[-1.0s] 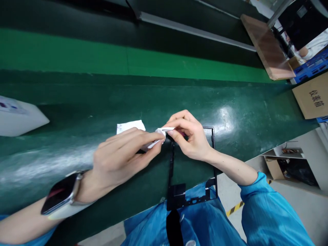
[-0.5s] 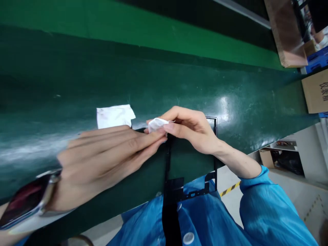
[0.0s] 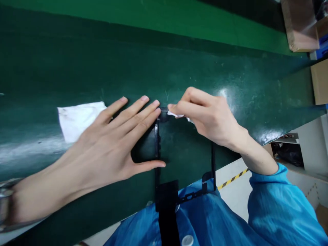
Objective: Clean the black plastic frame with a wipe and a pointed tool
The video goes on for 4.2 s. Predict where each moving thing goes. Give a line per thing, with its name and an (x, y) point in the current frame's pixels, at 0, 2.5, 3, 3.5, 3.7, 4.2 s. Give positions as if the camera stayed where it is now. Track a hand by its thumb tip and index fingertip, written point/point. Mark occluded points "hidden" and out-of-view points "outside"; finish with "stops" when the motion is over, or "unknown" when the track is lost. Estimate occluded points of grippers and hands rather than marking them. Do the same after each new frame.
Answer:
black rectangular plastic frame: (185, 156) (182, 149) (183, 147) (183, 145) (184, 145) (183, 148)
small folded white wipe: hidden (158, 123) (160, 133) (158, 142) (157, 134) (158, 147)
left hand: (164, 165)/(160, 109) (152, 150)/(153, 103) unknown

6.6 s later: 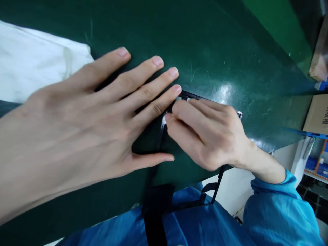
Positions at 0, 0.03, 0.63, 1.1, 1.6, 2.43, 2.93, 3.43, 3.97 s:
small folded white wipe: (165, 120) (164, 123) (165, 123) (165, 124) (164, 118) (161, 129) (176, 114) (180, 118) (176, 123)
right hand: (177, 114)/(176, 127) (177, 116)/(176, 128) (177, 110)/(180, 122) (179, 110)/(184, 127) (179, 113)/(186, 128) (176, 119)/(179, 132) (191, 104)/(181, 112) (192, 119)/(186, 126) (183, 127)/(183, 133)

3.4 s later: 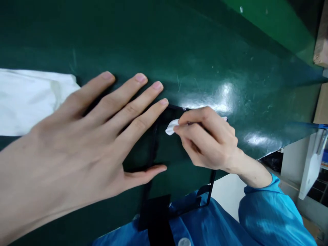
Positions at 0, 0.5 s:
right hand: (185, 127)/(179, 135) (177, 135)/(177, 141)

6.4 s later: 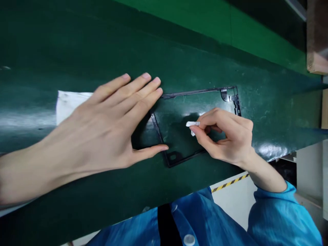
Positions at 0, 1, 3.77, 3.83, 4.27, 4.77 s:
small folded white wipe: (193, 126) (170, 120) (167, 131) (159, 129) (158, 126) (159, 136)
right hand: (192, 128)/(197, 131) (167, 128)/(172, 143) (164, 130)/(162, 137) (163, 126)/(162, 131) (162, 125)/(164, 133) (163, 132)/(165, 138)

